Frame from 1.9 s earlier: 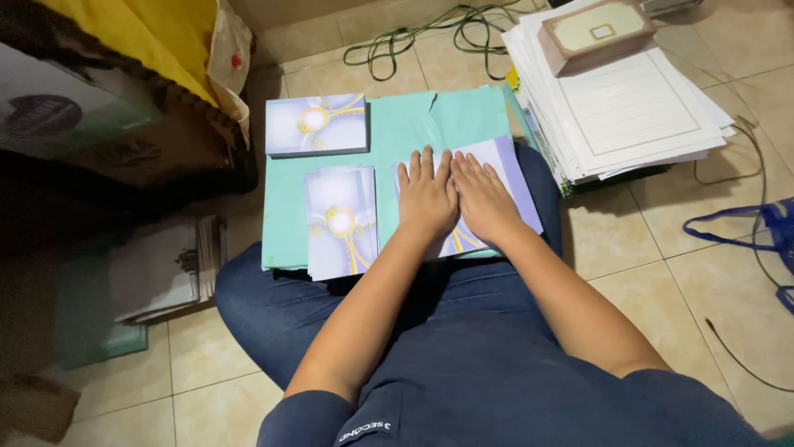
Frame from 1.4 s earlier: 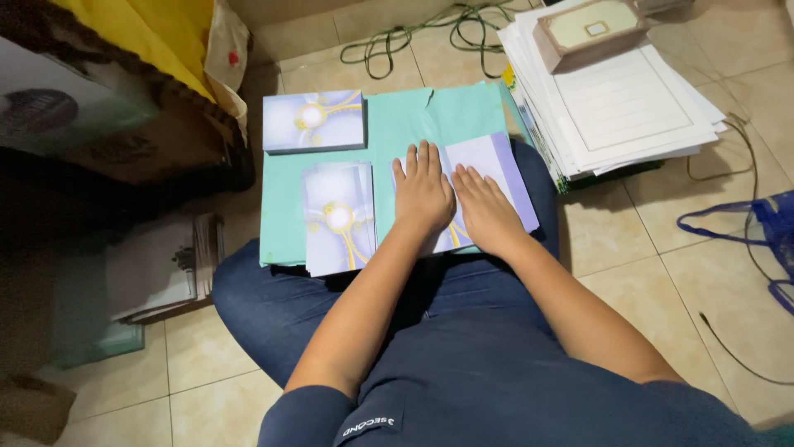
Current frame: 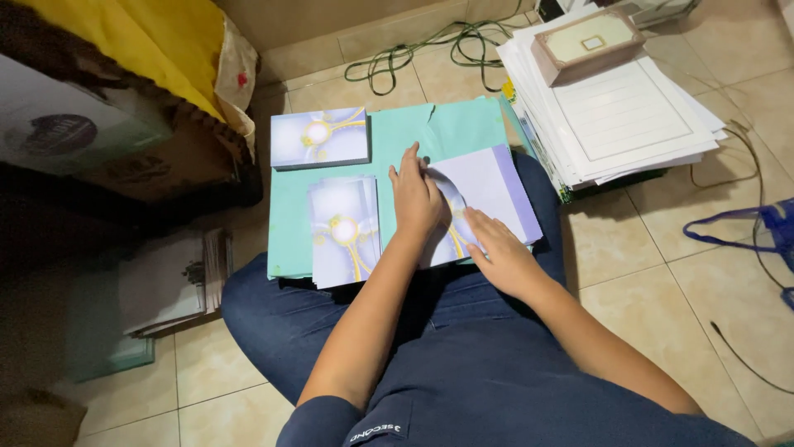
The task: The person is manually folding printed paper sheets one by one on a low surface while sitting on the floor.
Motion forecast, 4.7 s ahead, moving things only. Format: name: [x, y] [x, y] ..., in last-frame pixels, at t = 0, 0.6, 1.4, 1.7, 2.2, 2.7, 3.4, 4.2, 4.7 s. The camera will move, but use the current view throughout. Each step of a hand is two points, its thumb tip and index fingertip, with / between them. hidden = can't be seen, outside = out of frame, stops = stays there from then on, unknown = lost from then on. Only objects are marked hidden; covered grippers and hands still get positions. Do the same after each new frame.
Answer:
lavender printed paper sheet: [444, 217] [389, 207] [341, 230] stops
lavender printed paper sheet: [471, 205] [471, 205] [466, 204] [464, 206] [442, 207] stops
left hand: [424, 178]/[417, 146] [404, 246]/[422, 211] [464, 210]/[460, 182] [477, 223]/[473, 191] [411, 191]/[416, 173] [449, 187]/[444, 160] [445, 190]/[440, 163] stops
right hand: [472, 244]/[463, 211] [440, 214]/[428, 210] [506, 207]/[539, 179] [504, 217]/[529, 190] [477, 213]/[458, 201] [472, 220]/[458, 198] [478, 234]/[459, 207] [478, 227]/[463, 197] [477, 229]/[454, 202]

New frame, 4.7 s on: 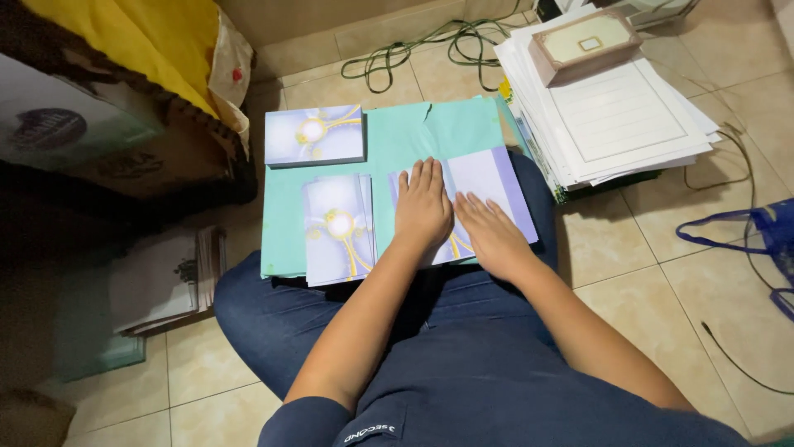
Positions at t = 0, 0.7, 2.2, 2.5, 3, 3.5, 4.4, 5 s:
right hand: [476, 229]/[453, 201] [472, 223]/[460, 195] [481, 245]/[458, 216] [462, 193]/[450, 163] [478, 238]/[465, 209] [471, 225]/[459, 196] [473, 238]/[457, 210] [470, 226]/[458, 195]

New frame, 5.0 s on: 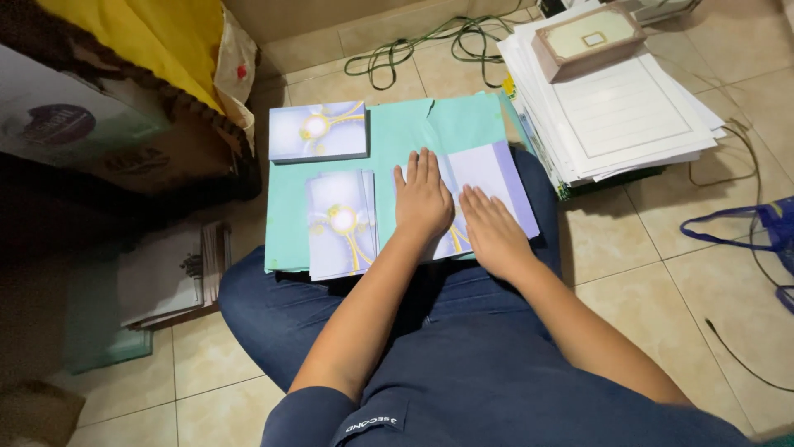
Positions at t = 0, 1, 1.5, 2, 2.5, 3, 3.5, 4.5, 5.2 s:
lavender printed paper sheet: [440, 209] [341, 223] stops
lavender printed paper sheet: [468, 199] [468, 199] [469, 199] [468, 201] [450, 206] [445, 215] [450, 212] [445, 212] [443, 212]
left hand: [440, 183]/[431, 156] [356, 262]/[365, 232] [456, 216]/[458, 186] [473, 219]/[468, 189] [431, 193]/[435, 184] [458, 199]/[451, 166] [451, 192]/[448, 163] [450, 192]/[443, 159] [447, 193]/[441, 160]
right hand: [472, 224]/[461, 194] [473, 223]/[469, 215] [481, 227]/[472, 207] [521, 213]/[535, 192] [477, 223]/[463, 203] [475, 236]/[459, 212] [465, 201]/[455, 172] [479, 225]/[468, 195] [479, 232]/[459, 206]

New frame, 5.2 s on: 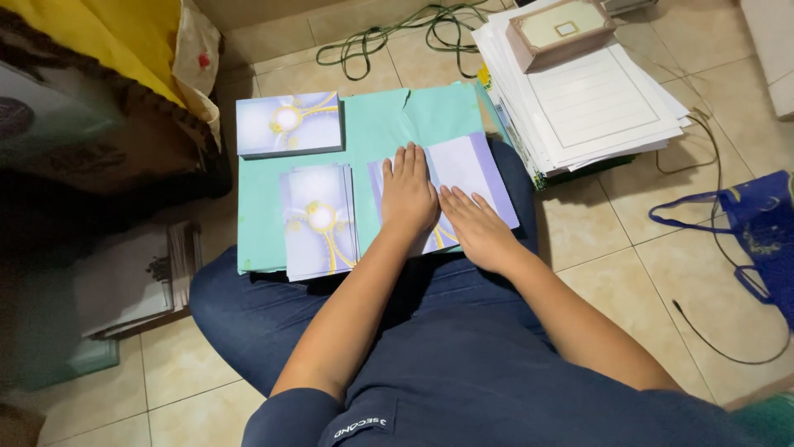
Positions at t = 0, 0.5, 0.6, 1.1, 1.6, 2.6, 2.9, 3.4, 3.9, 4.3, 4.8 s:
lavender printed paper sheet: [422, 202] [419, 204] [419, 202] [425, 204] [420, 204] [433, 204] [424, 205] [397, 224] [320, 220] stops
left hand: [425, 183]/[418, 149] [426, 183]/[426, 151] [425, 183]/[426, 150] [422, 182]/[416, 151] [430, 189]/[431, 157] [422, 184]/[411, 155] [424, 185]/[414, 153] [401, 265]/[421, 231] [350, 272]/[344, 239] [447, 217]/[444, 186] [448, 219]/[444, 183]
right hand: [458, 221]/[438, 196] [446, 207]/[436, 179] [454, 220]/[442, 192] [444, 193]/[428, 165] [455, 229]/[440, 200] [442, 184]/[421, 158] [456, 221]/[438, 192] [451, 214]/[439, 191] [441, 220]/[443, 194] [489, 196]/[510, 166] [514, 180]/[466, 176]

